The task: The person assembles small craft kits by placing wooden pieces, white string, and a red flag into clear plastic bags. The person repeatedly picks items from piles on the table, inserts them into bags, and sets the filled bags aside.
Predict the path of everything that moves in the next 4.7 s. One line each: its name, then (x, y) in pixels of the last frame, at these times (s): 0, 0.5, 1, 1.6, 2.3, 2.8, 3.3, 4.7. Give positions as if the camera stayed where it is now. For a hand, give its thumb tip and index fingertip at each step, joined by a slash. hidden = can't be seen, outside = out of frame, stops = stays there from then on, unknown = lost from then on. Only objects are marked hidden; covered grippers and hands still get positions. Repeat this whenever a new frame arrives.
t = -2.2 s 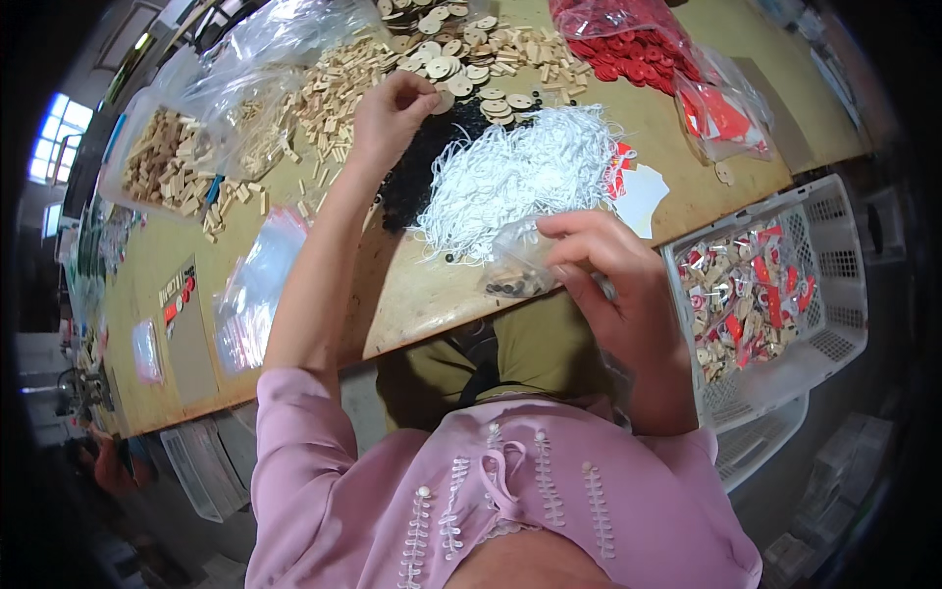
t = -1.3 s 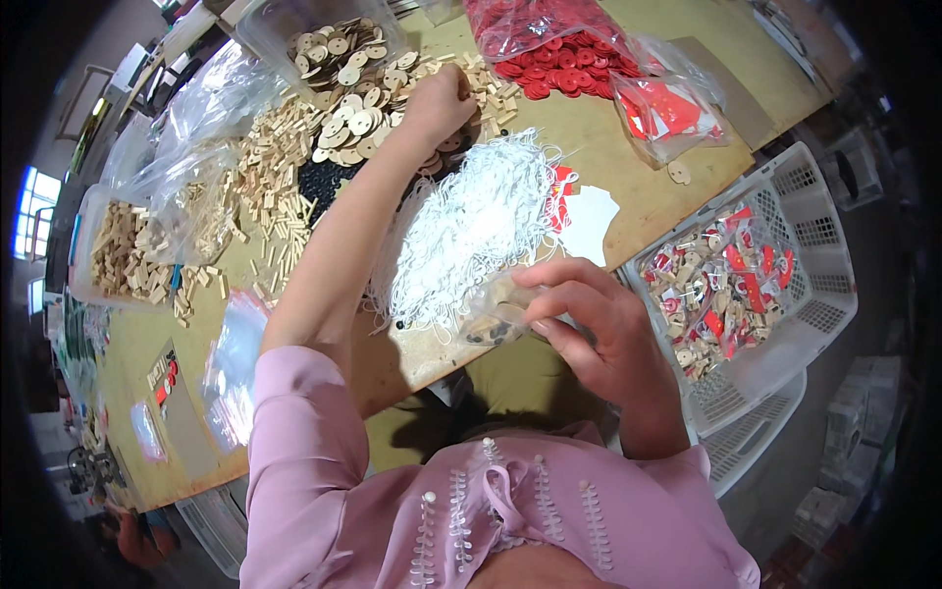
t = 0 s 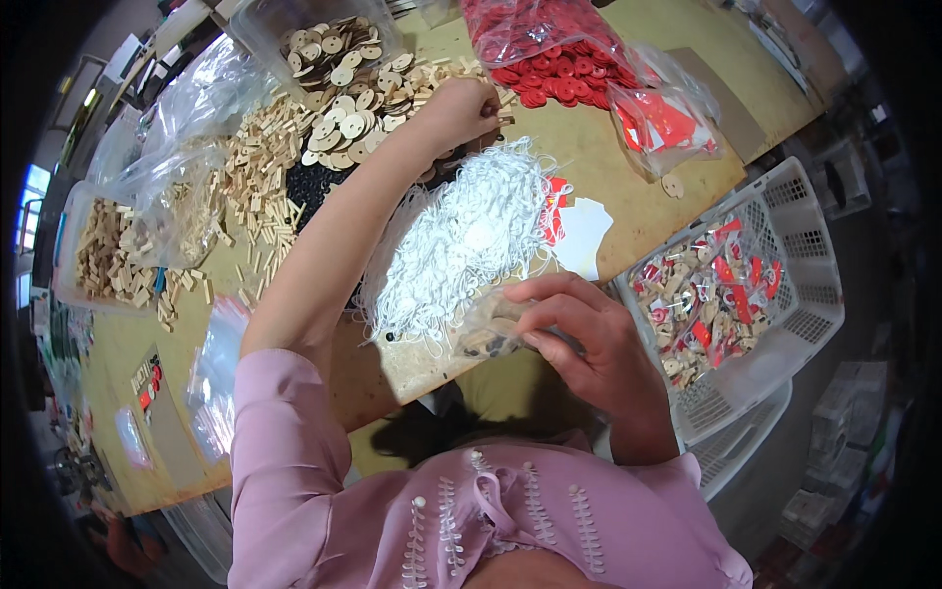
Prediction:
clear plastic zip bag: (489, 324) (498, 312) (436, 310) (469, 313) (469, 315) (465, 318) (466, 320) (416, 332)
left hand: (496, 122)/(491, 110) (493, 121)/(485, 122) (449, 265)/(445, 245) (414, 105)/(438, 77) (429, 128)/(426, 116) (431, 117)/(423, 109) (440, 126)/(428, 112) (399, 334)/(394, 330)
right hand: (536, 332)/(530, 326) (536, 315)/(537, 305) (485, 307)/(481, 301) (513, 329)/(509, 323) (509, 331)/(507, 321) (500, 333)/(499, 321) (501, 335)/(498, 325) (545, 126)/(541, 116)

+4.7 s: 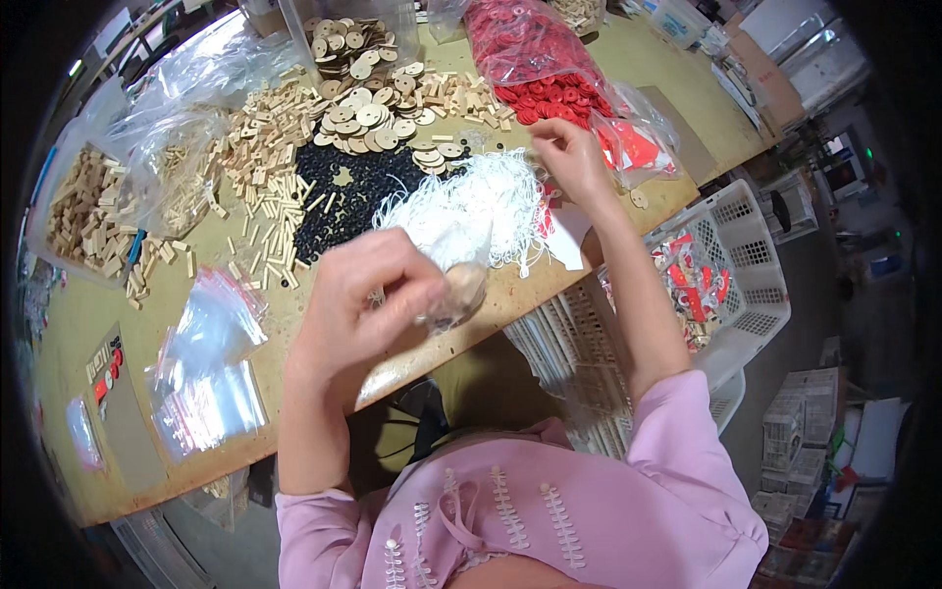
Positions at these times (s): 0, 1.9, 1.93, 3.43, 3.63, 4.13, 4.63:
clear plastic zip bag: (453, 287) (413, 258) (408, 257) (444, 282) (452, 293) (451, 294) (448, 300)
red flag with yellow stars: hidden hidden hidden (559, 174) (516, 228) (502, 206) (484, 243)
red plastic wheels: hidden (406, 254) (398, 252) (449, 267) (456, 290) (453, 291) (444, 296)
left hand: (439, 287)/(430, 286) (385, 266)/(378, 269) (379, 264)/(373, 267) (431, 280)/(435, 273) (439, 282)/(438, 277) (441, 278)/(440, 269) (441, 275)/(441, 264)
right hand: (535, 141)/(530, 132) (599, 187)/(598, 183) (593, 198)/(595, 191) (620, 172)/(611, 169) (544, 201)/(537, 199) (526, 176)/(520, 167) (516, 199)/(499, 199)

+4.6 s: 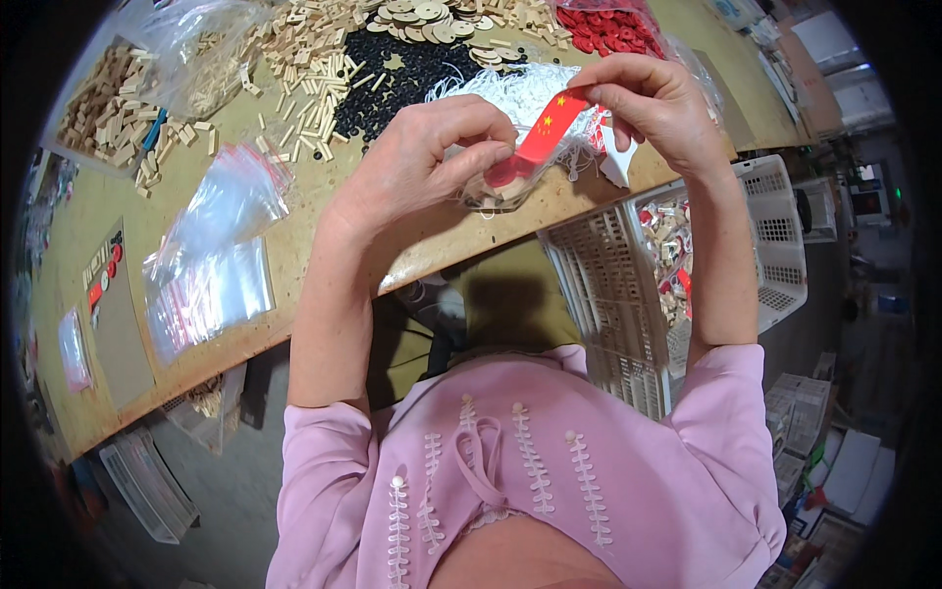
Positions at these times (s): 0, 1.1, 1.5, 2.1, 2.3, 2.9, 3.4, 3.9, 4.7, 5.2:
clear plastic zip bag: (505, 177) (474, 174) (444, 278) (421, 275) (417, 271) (423, 278) (453, 266) (447, 260) (424, 241) (425, 237)
red flag with yellow stars: (549, 128) (487, 170) (448, 280) (430, 284) (429, 276) (434, 281) hidden hidden (430, 247) (439, 245)
small white paper piece: hidden hidden (627, 156) (618, 145) (611, 151) (383, 255) hidden hidden hidden hidden
red plastic wheels: (502, 172) (459, 167) (431, 222) (402, 283) (400, 279) hidden hidden hidden (406, 264) hidden
left hand: (503, 149)/(503, 139) (468, 141)/(462, 131) (422, 253)/(415, 247) (395, 252)/(390, 251) (392, 255)/(388, 252) (418, 265)/(412, 256) (439, 290)/(435, 279) (431, 287)/(426, 276) (393, 245)/(385, 229) (405, 231)/(391, 213)
right hand: (588, 90)/(570, 88) (504, 152)/(496, 146) (480, 252)/(469, 236) (592, 163)/(593, 168) (615, 151)/(610, 153) (437, 256)/(426, 234) (467, 273)/(440, 259) (488, 276)/(440, 258) (450, 199)/(443, 192) (445, 200)/(436, 195)

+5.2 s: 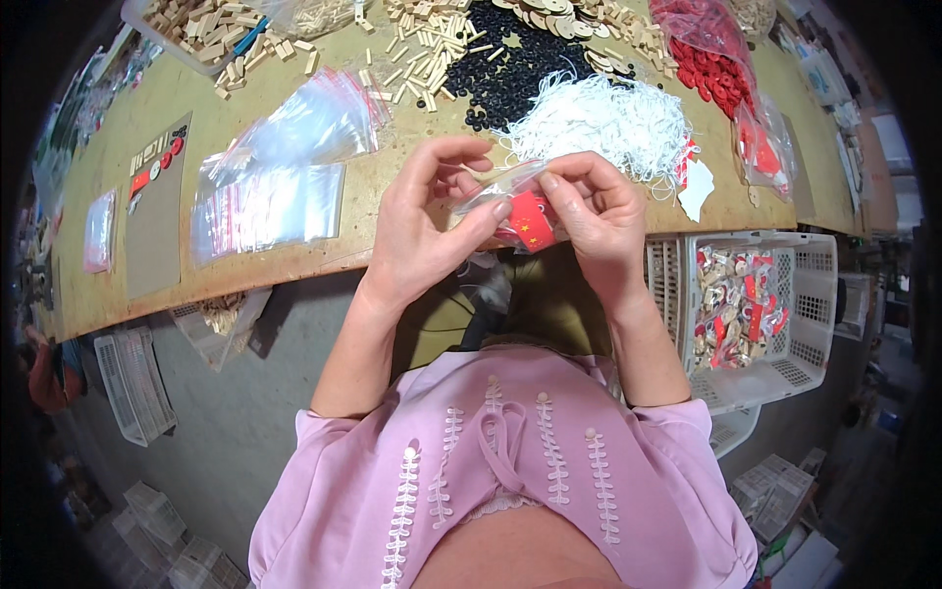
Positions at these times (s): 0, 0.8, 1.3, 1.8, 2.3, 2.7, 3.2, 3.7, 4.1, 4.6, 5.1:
clear plastic zip bag: (518, 209) (543, 224) (697, 266) hidden hidden hidden hidden hidden hidden hidden hidden
clear plastic zip bag: hidden hidden hidden (456, 181) (504, 219) (501, 205) (460, 221) (378, 177) (392, 153) (415, 120) (415, 117)
red flag with yellow stars: (528, 221) (545, 226) (703, 271) hidden hidden hidden hidden hidden hidden hidden hidden
small wooden blocks: hidden hidden hidden hidden hidden hidden hidden hidden (297, 55) (339, 32) (433, 130)
left hand: (500, 197)/(491, 177) (506, 223)/(497, 222) (344, 135)/(316, 131) (417, 164)/(410, 158) (490, 231)/(480, 208) (473, 231)/(476, 228) (445, 262)/(438, 255) (307, 85)/(313, 71) (294, 60)/(296, 50) (333, 43)/(338, 29) (353, 23)/(357, 8)
right hand: (546, 181)/(539, 173) (562, 192)/(562, 192) (713, 232)/(708, 227) (630, 229)/(618, 220) (519, 231)/(512, 240) (501, 232)/(511, 241) (488, 204)/(496, 213) (414, 158)/(398, 149) (414, 132)/(410, 121) (429, 98)/(423, 91) (427, 96)/(421, 89)

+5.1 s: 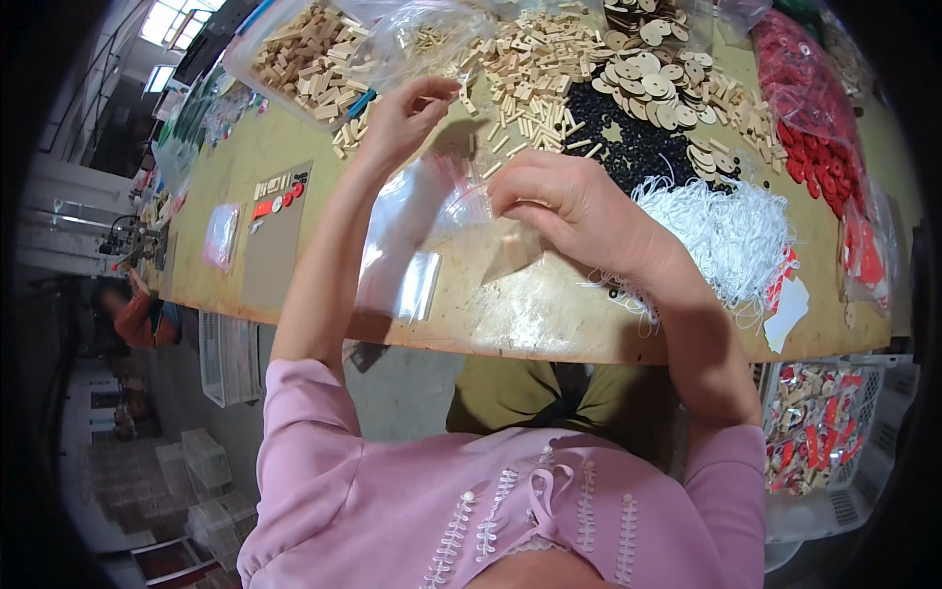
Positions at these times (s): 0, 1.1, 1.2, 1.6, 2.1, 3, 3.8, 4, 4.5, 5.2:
clear plastic zip bag: (496, 233) (490, 224) (492, 228) (489, 256) (488, 249) (511, 213) (516, 327) (518, 325) (515, 335) (514, 334)
small wooden blocks: (512, 247) (505, 246) (507, 251) (505, 281) (508, 276) hidden hidden hidden hidden hidden
left hand: (454, 106)/(458, 88) (478, 156)/(484, 135) (488, 154)/(493, 136) (473, 139)/(462, 142) (491, 139)/(479, 140) (465, 117)/(462, 130) (608, 184)/(614, 163) (605, 149)/(607, 155) (547, 131)/(599, 149) (563, 177)/(593, 150)
right hand: (509, 212)/(503, 204) (516, 206)/(511, 200) (517, 209)/(511, 204) (505, 236)/(499, 231) (503, 232)/(499, 227) (533, 190)/(525, 186) (516, 300)/(504, 297) (521, 292)/(505, 291) (511, 307)/(505, 304) (514, 303)/(510, 303)

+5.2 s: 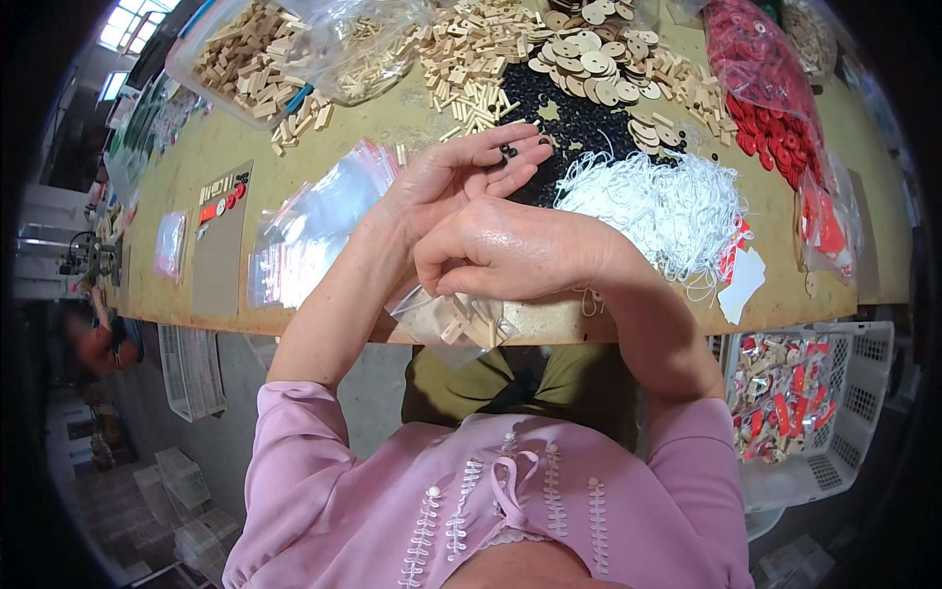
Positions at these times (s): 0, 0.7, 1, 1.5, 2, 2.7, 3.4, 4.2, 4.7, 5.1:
clear plastic zip bag: (450, 321) (451, 323) (452, 324) (463, 342) (452, 339) (445, 218) (446, 218) (525, 344) (677, 288) (692, 308)
handful of black beads: (503, 155) (499, 158) (481, 161) hidden hidden hidden (416, 180) (513, 342) (663, 299) (674, 309)
round wooden disc: hidden hidden hidden hidden hidden hidden hidden hidden (708, 212) (695, 313)
left hand: (495, 157)/(528, 130) (489, 137)/(527, 127) (474, 130)/(509, 127) (486, 157)/(493, 157) (488, 175)/(489, 165) (447, 148)/(440, 147) (348, 75)/(448, 95) (644, 118)/(636, 106) (717, 214)/(705, 198) (641, 80)/(679, 65)
right hand: (448, 290)/(445, 290) (448, 293)/(446, 292) (445, 292)/(443, 291) (452, 314)/(447, 313) (450, 308)/(442, 309) (472, 198)/(465, 191) (459, 202)/(449, 198) (567, 358)/(567, 352) (711, 307)/(710, 301) (712, 334)/(720, 326)

